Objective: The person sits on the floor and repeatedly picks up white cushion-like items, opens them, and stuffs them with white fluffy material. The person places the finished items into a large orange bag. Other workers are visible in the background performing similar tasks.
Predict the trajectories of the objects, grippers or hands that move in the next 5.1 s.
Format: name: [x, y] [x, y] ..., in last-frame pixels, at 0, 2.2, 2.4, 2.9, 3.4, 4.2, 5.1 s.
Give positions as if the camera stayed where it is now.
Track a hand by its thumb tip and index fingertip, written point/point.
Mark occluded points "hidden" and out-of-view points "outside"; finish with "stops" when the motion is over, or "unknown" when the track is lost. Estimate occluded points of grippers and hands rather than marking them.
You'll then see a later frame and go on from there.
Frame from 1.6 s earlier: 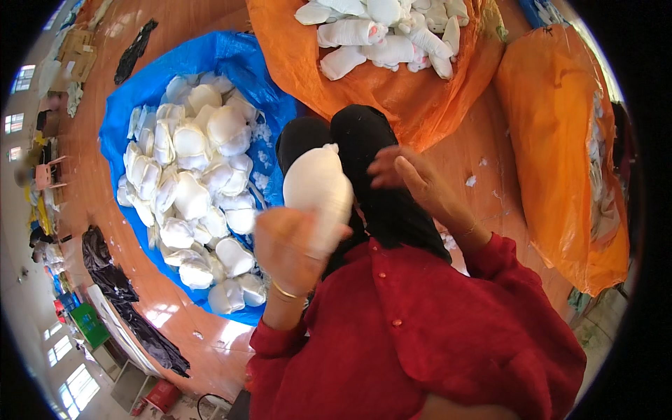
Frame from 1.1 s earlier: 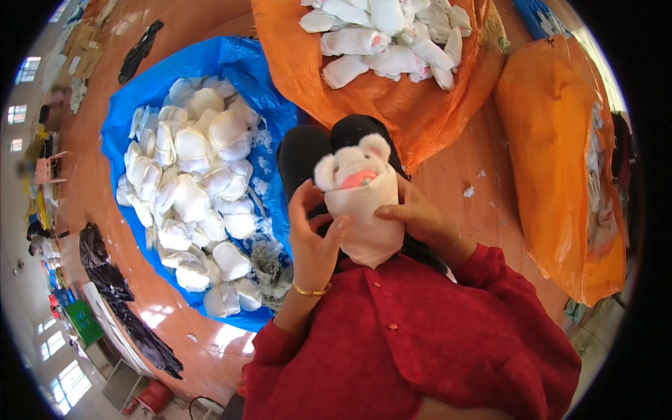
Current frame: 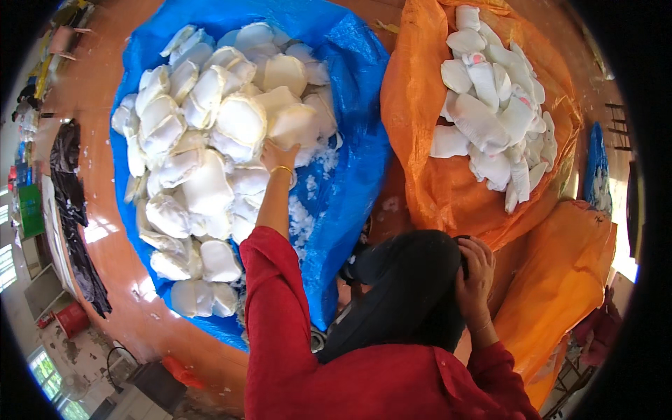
inside-out white slipper with cream seams: [293, 126] [316, 285] [324, 282] [322, 285] [333, 262] [290, 254] [321, 298]
left hand: [295, 145]/[267, 139] [337, 281]/[331, 273] [285, 257]/[279, 248] [254, 237]/[236, 227] [323, 267]/[308, 260] [266, 252]/[269, 255] [305, 279]/[288, 261]
right hand: [461, 266]/[461, 247] [339, 273]/[355, 236] [346, 270]/[361, 235] [349, 267]/[362, 234] [366, 248]/[376, 226] [352, 258]/[357, 239] [342, 285]/[342, 262]

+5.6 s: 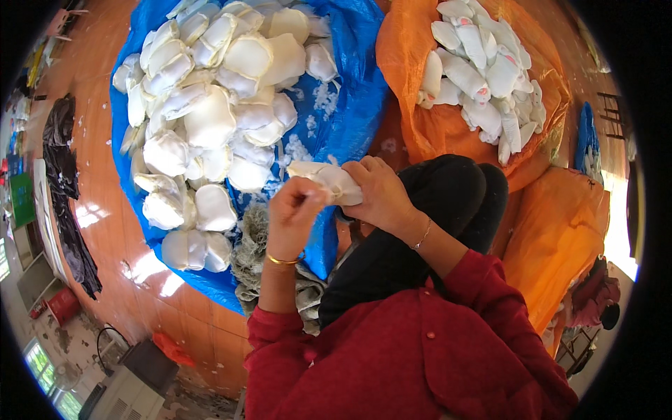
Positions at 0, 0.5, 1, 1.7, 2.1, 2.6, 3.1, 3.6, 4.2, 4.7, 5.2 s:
inside-out white slipper with cream seams: [329, 183] [337, 181] [337, 174] [391, 213] [476, 220] [473, 179] [458, 170] [473, 219] [452, 219] [443, 206] [432, 200]
left hand: [328, 195]/[318, 198] [327, 187]/[317, 173] [258, 178]/[229, 152] [342, 246]/[372, 241] [437, 252]/[486, 256] unknown
right hand: [349, 201]/[348, 172] [347, 195]/[347, 166] [356, 188]/[353, 155] [460, 141]/[421, 128] [502, 209]/[481, 159] [507, 201]/[486, 174] [489, 185]/[464, 167] [476, 199]/[444, 199] [460, 208]/[427, 213] [456, 202]/[416, 211] [451, 196]/[411, 205]

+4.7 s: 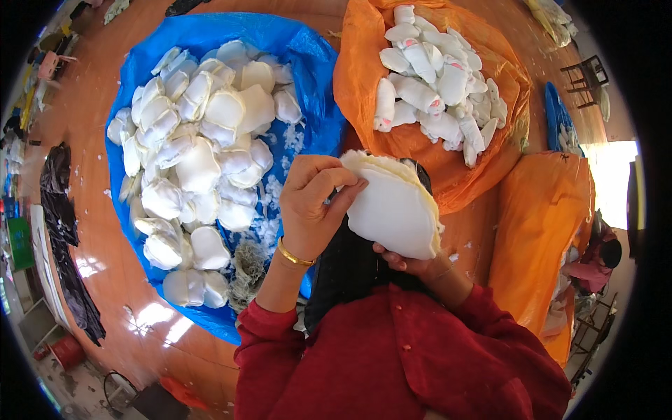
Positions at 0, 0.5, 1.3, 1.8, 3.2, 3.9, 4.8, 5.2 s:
inside-out white slipper with cream seams: [392, 206] [382, 203] [388, 222] [407, 232] [398, 243] [405, 235] [400, 230] [397, 235]
left hand: [355, 186]/[348, 174] [343, 186]/[336, 171] [386, 242]/[385, 229] [423, 272]/[432, 233] [387, 271]/[394, 246] [413, 279]/[425, 246] [404, 264]/[418, 233] [395, 274]/[406, 235]
right hand: [413, 204]/[376, 218] [406, 200]/[371, 214] [398, 244]/[378, 203] [414, 227]/[399, 217] [413, 218]/[396, 223] [414, 210]/[399, 213] [410, 214]/[398, 212] [413, 221]/[405, 213]

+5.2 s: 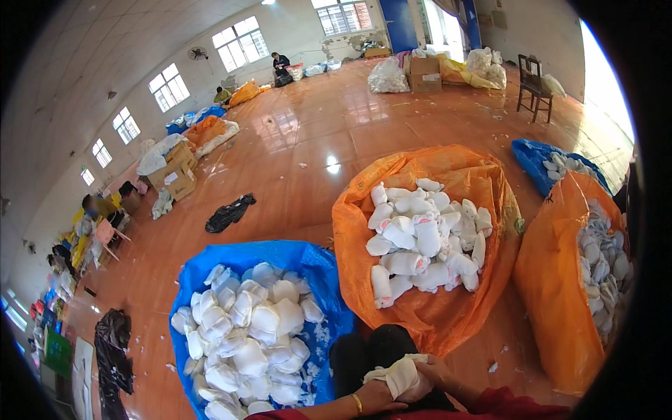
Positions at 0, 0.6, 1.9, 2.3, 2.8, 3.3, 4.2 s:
inside-out white slipper with cream seams: [401, 378] [400, 370] [391, 367] [399, 367] [395, 364] [402, 381] [413, 394]
left hand: [405, 405]/[408, 376] [408, 393]/[411, 367] [391, 382]/[386, 369] [403, 392]/[392, 369] [394, 388]/[393, 372] [395, 401]/[399, 385] [405, 402]/[411, 394]
right hand: [412, 364]/[407, 360] [409, 357]/[403, 358] [410, 361]/[409, 355] [417, 361]/[413, 358] [413, 364]/[400, 362] [414, 384]/[409, 379] [422, 400]/[411, 397]

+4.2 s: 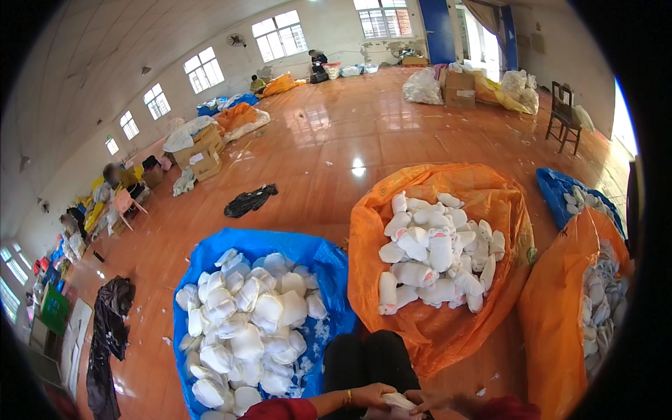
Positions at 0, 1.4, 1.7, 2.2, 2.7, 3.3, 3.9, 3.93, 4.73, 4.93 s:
left hand: [390, 410]/[398, 403] [410, 399]/[404, 393] [407, 395]/[402, 387] [400, 401]/[404, 388] [403, 405]/[399, 397] [387, 398]/[381, 395] [389, 414]/[390, 400] [390, 414]/[390, 400] [382, 395]/[377, 394] [382, 401]/[383, 395]
right hand: [406, 411]/[397, 406] [412, 400]/[411, 396] [409, 399]/[409, 393] [414, 387]/[419, 382] [412, 398]/[413, 393] outside/[404, 396] outside/[412, 397] outside/[412, 397] [390, 419]/[391, 402] outside/[396, 404]

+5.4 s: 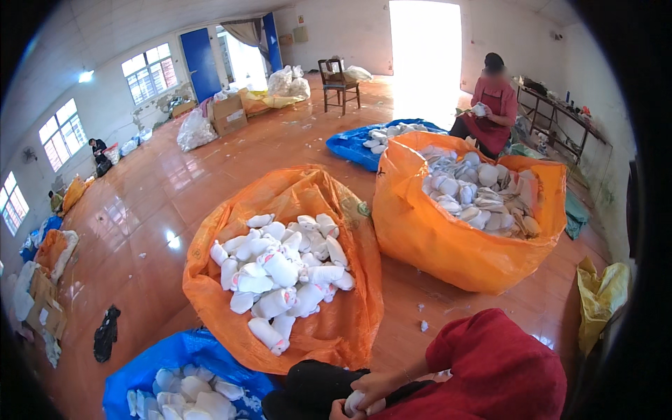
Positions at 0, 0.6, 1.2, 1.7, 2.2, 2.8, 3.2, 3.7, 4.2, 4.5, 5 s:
right hand: [361, 409]/[362, 397] [381, 414]/[364, 406] [378, 412]/[362, 399] [377, 394]/[358, 387] [368, 396]/[355, 392] [378, 403]/[361, 392] [381, 413]/[363, 399] [368, 410]/[360, 395] [370, 403]/[360, 393] [383, 404]/[362, 396] [372, 409]/[362, 397]

